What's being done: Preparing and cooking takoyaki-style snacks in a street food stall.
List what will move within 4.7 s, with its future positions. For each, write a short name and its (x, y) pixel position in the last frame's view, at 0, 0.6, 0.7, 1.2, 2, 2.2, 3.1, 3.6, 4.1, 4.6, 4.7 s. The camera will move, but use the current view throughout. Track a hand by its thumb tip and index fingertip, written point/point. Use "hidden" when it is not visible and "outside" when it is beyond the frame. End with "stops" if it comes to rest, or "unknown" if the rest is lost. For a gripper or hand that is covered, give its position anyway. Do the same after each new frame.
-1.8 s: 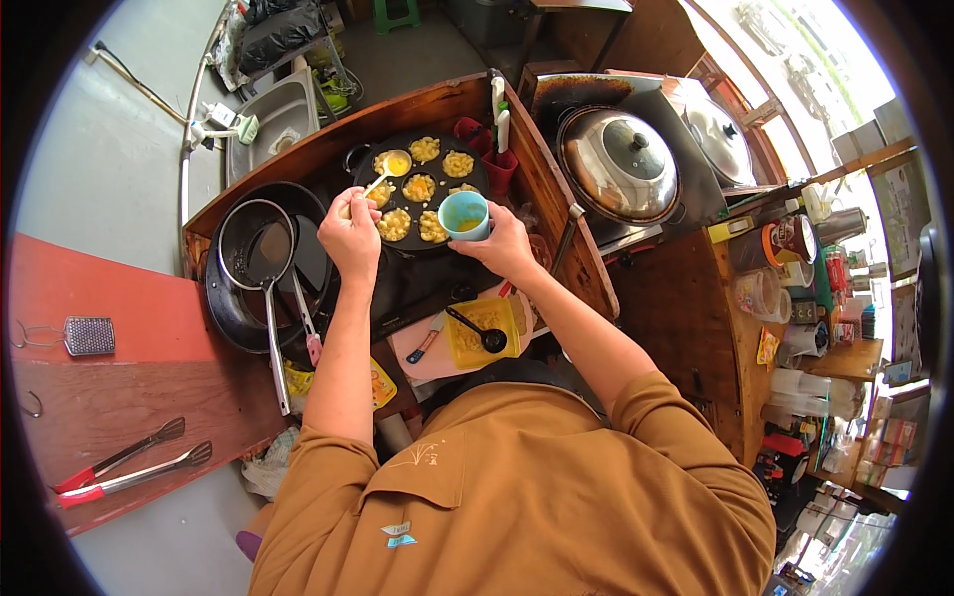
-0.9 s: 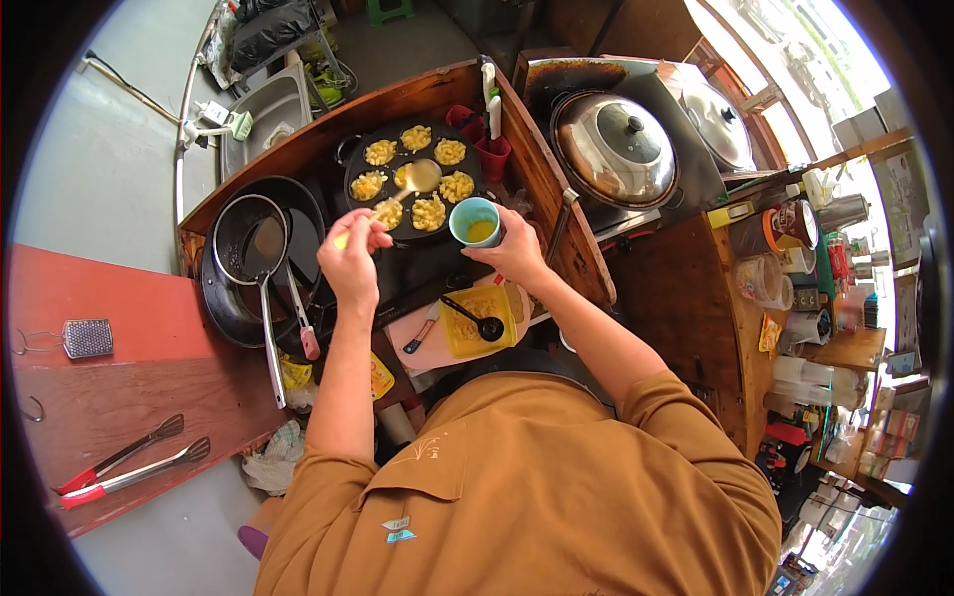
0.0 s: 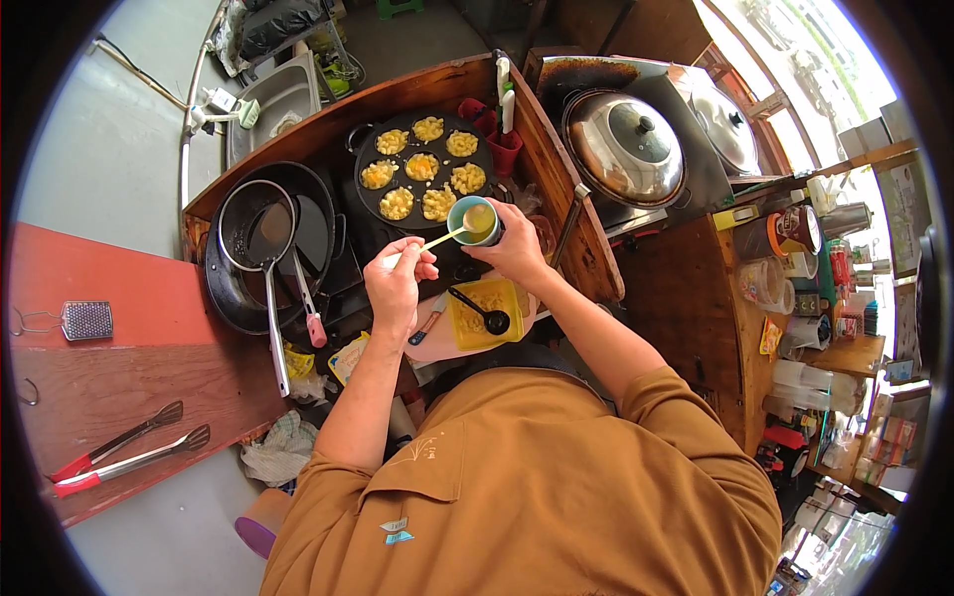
light blue plastic cup: (474, 222) (473, 218) (471, 221) (478, 216) (468, 217) (479, 221) (575, 223) (568, 224) (564, 225) stops
long pale green spoon: (462, 231) (457, 227) (460, 230) (457, 234) (389, 194) (389, 192) (396, 188) (446, 123) (457, 104) (437, 143) (446, 144)
right hand: (468, 248)/(483, 200) (466, 241)/(481, 192) (465, 241)/(478, 192) (475, 239)/(486, 192) (460, 245)/(474, 205) (472, 250)/(484, 211) (561, 248)/(570, 211) (557, 250)/(571, 206) stops

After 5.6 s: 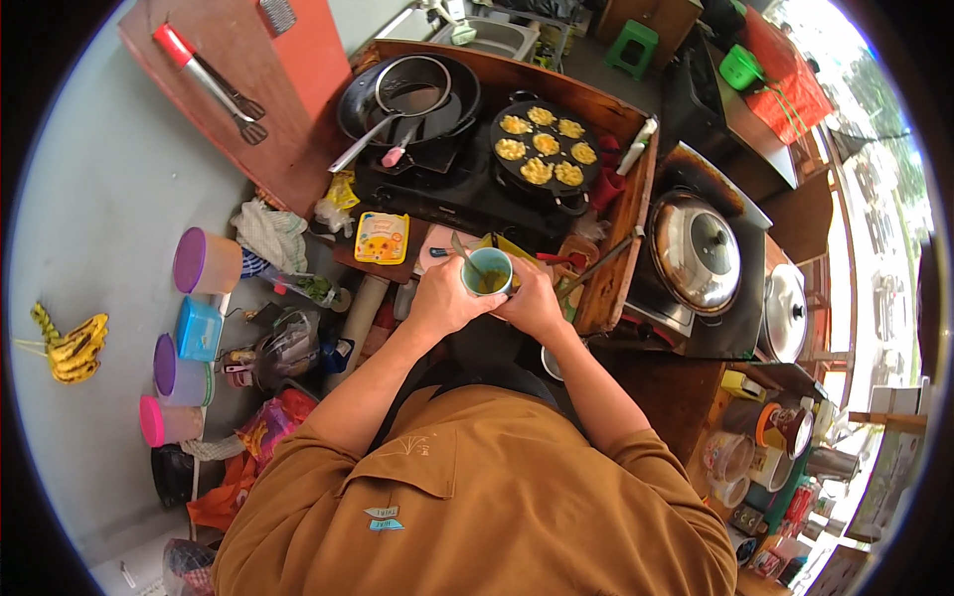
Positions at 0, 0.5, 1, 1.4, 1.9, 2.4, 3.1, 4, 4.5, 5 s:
light blue plastic cup: (486, 273) (342, 217) (306, 201) (298, 232) (310, 265) (312, 224) (328, 207) (339, 182) stops
long pale green spoon: (467, 258) (312, 200) (284, 189) (272, 217) (281, 246) (284, 212) (303, 199) (316, 176) stops
yellow plastic packet: (343, 189) (343, 189) (343, 189) (343, 189) (347, 190) (336, 175) (357, 219) (456, 255) (454, 259) (424, 261)
left hand: (504, 295)/(480, 262) (361, 230)/(343, 215) (323, 212)/(304, 206) (317, 244)/(298, 233) (329, 278)/(311, 263) (330, 233)/(313, 227) (344, 217)/(325, 213) (350, 192)/(323, 187) (382, 284)/(383, 255) (357, 270)/(357, 263)
right hand: (484, 297)/(495, 255) (450, 298)/(463, 267) (464, 286)/(480, 275) (369, 249)/(373, 230) (354, 207)/(361, 202) (350, 192)/(351, 175) (389, 252)/(384, 227) (467, 305)/(474, 273) (465, 305)/(471, 274) (436, 294)/(437, 268)

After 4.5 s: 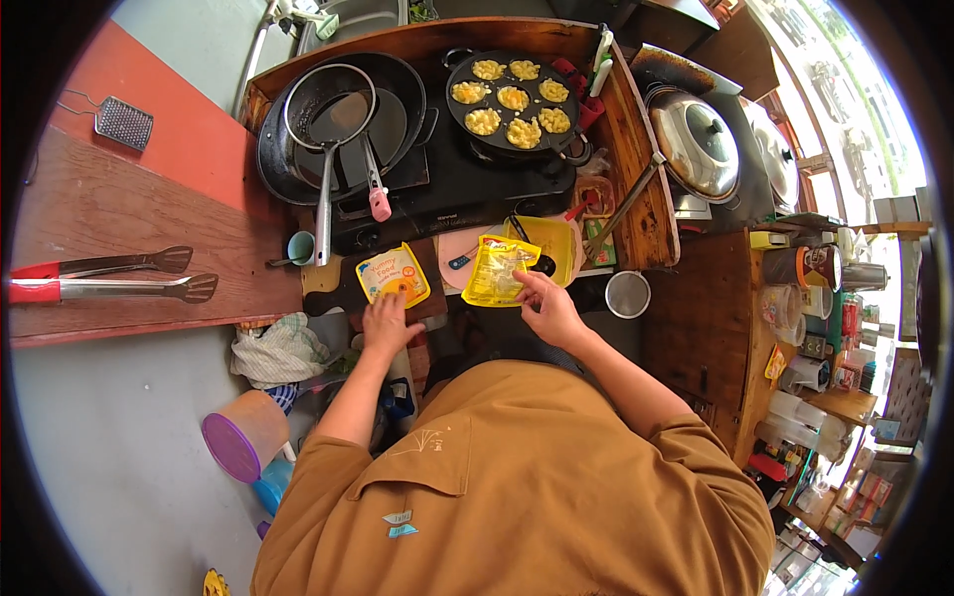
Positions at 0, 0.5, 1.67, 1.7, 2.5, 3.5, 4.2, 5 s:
yellow Yummy Food lid: (392, 277) (377, 292) (532, 266) (532, 269) (528, 259) (585, 434) (588, 589) outside
yellow plastic food box with black ladle: (546, 249) (546, 249) (546, 246) (547, 245) (550, 249) (588, 436) (590, 584) outside
yellow plastic packet: (499, 271) (461, 284) (406, 277) stops
left hand: (417, 323)/(400, 295) (386, 326)/(382, 319) (526, 297)/(522, 287) (523, 284)/(519, 274) (506, 240)/(492, 246) (544, 465)/(545, 464) outside outside
right hand: (527, 305)/(516, 272) (487, 307)/(471, 280) (547, 289)/(554, 289) (548, 288)/(555, 288) (557, 267)/(569, 276) (589, 403)/(574, 396) (581, 577)/(585, 570) outside

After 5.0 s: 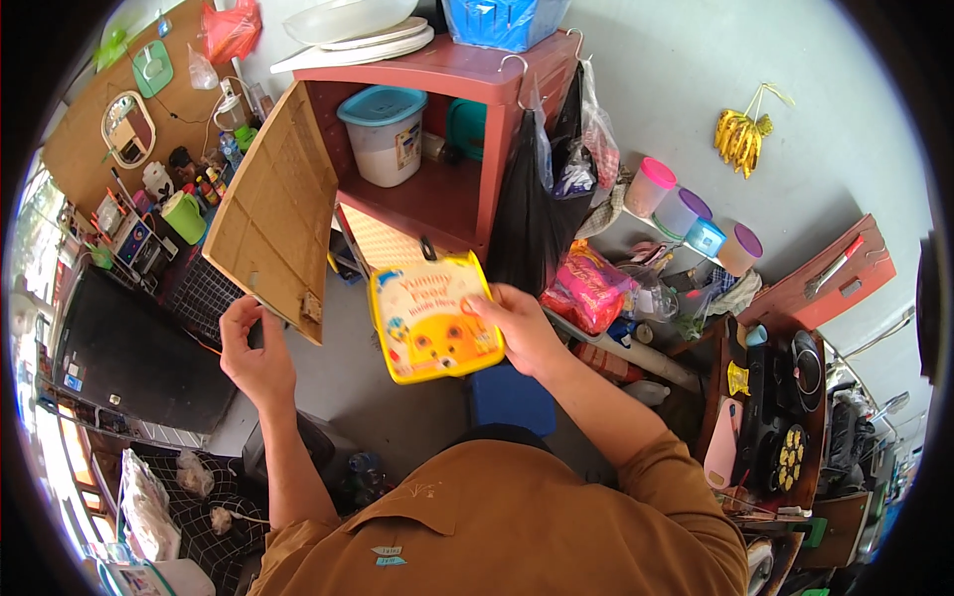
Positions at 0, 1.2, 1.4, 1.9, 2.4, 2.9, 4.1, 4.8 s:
yellow Yummy Food lid: (435, 317) (459, 152) (452, 153) (452, 153) (452, 153) hidden hidden hidden
yellow plastic food box with black ladle: (438, 325) (457, 187) (450, 188) (450, 188) (450, 188) hidden hidden hidden
beige woven-pattern cabinet door: (276, 209) (256, 208) (256, 208) (256, 208) (256, 208) (386, 177) hidden hidden
left hand: (270, 309)/(257, 306) (436, 185)/(430, 162) (386, 150)/(366, 152) (367, 103)/(365, 130) (195, 326)/(210, 309) (421, 271)/(400, 236) (577, 231)/(550, 201) (684, 359)/(683, 350)
right hand: (474, 298)/(467, 299) (521, 324)/(515, 324) (563, 355)/(553, 354) (586, 380)/(580, 385) (596, 401)/(589, 402) (593, 435)/(588, 437) (602, 566)/(595, 574) (642, 551)/(634, 561)

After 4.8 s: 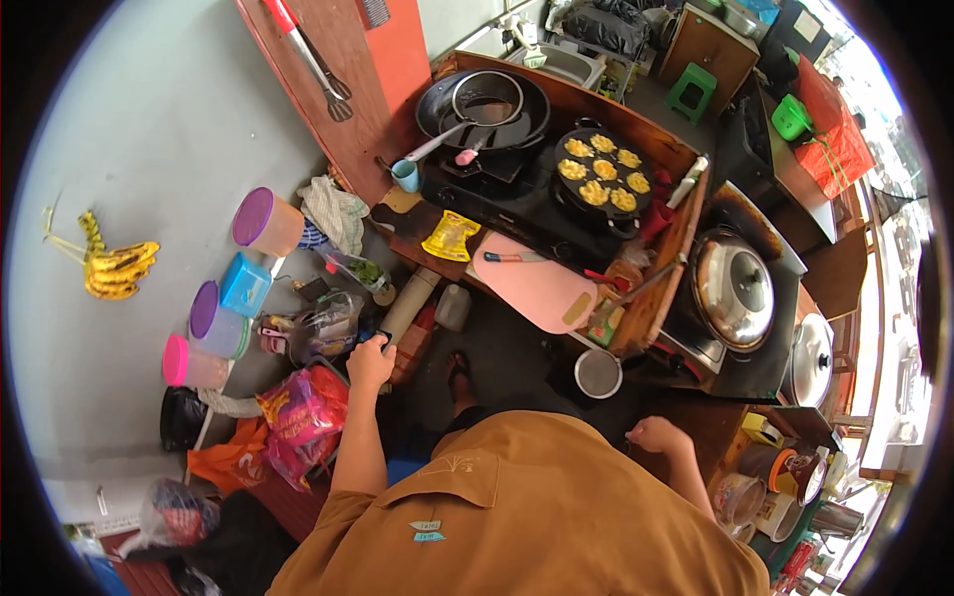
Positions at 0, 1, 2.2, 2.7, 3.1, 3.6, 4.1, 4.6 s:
whitish checked cloth: (334, 212) (323, 196) (335, 194) (357, 235) hidden hidden hidden hidden
left hand: (396, 349)/(387, 340) (356, 370)/(355, 365) (381, 343)/(381, 337) (455, 392)/(456, 384) (610, 494)/(614, 484) (695, 591)/(698, 585) outside outside
right hand: (625, 440)/(634, 442) (335, 222)/(346, 214) (355, 242)/(368, 212) (642, 476)/(634, 455) (614, 568)/(611, 561) outside/(545, 593) outside outside

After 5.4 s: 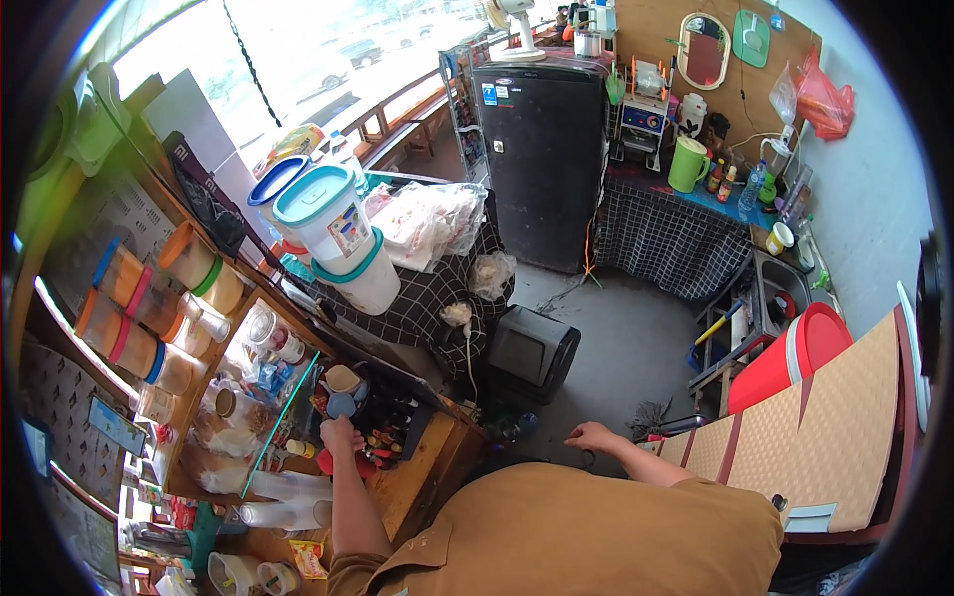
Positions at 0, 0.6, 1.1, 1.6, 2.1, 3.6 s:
dark bowl stacked with scoops and small dishes: (343, 392) (336, 392) (328, 462) (325, 529) (317, 522) (320, 416)
dark red bowl: hidden hidden (345, 394) (350, 388) (342, 386) (482, 435)
left hand: (342, 417)/(349, 427) (330, 414)/(338, 418) (325, 494)/(334, 503) (330, 558)/(343, 565) (321, 551)/(334, 559) (394, 484)/(396, 483)
right hand: (564, 444)/(571, 438) (547, 439)/(551, 434) (375, 438)/(380, 447) (361, 405)/(357, 422) (362, 407)/(354, 415) (526, 440)/(547, 459)

